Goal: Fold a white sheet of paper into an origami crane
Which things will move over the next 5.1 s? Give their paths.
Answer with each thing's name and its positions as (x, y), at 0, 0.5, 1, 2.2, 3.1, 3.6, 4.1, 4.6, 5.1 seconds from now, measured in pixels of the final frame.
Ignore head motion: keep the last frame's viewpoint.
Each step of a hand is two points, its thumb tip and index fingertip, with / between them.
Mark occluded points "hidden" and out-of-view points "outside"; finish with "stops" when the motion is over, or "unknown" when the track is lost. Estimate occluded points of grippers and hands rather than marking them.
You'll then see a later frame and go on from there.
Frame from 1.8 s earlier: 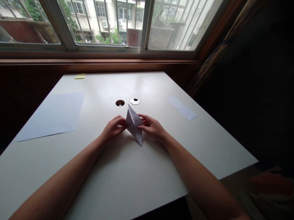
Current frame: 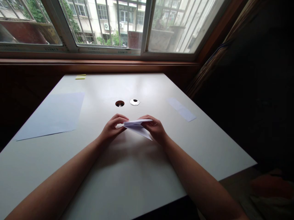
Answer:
folded white paper crane: (137, 126) (140, 125) (141, 125) (137, 115) (136, 118) (135, 121) (135, 121) (135, 121) (138, 125)
left hand: (128, 126)/(130, 123) (127, 128)/(125, 116) (129, 132)/(131, 125) (128, 127)/(127, 121) (128, 129)/(132, 117) (129, 128)/(133, 119) (129, 128)/(133, 124) (127, 123)/(128, 123) (130, 128)/(133, 126)
right hand: (141, 124)/(140, 122) (141, 123)/(140, 120) (141, 123)/(140, 121) (147, 117)/(148, 111) (143, 117)/(141, 117) (142, 120)/(141, 120) (140, 124)/(141, 120) (136, 130)/(138, 125) (137, 124)/(146, 107)

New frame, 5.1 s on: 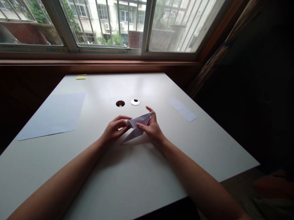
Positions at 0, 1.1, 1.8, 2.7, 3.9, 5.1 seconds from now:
left hand: (131, 128)/(133, 126) (128, 121)/(127, 123) (129, 123)/(126, 123) (128, 123)/(128, 122) (129, 123)/(128, 122) (131, 126)/(128, 123)
right hand: (137, 124)/(147, 107) (136, 125)/(145, 109) (133, 129)/(148, 106) (136, 126)/(148, 106) (135, 127)/(145, 107) (134, 128)/(142, 108)

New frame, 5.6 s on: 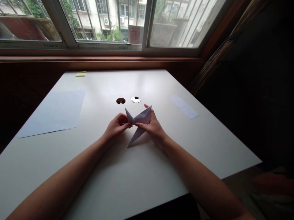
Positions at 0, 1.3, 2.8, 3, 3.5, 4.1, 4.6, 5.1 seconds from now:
right hand: (137, 124)/(145, 105) (141, 123)/(139, 121) (140, 123)/(137, 120) (140, 122)/(138, 122) (137, 122)/(139, 118) stops

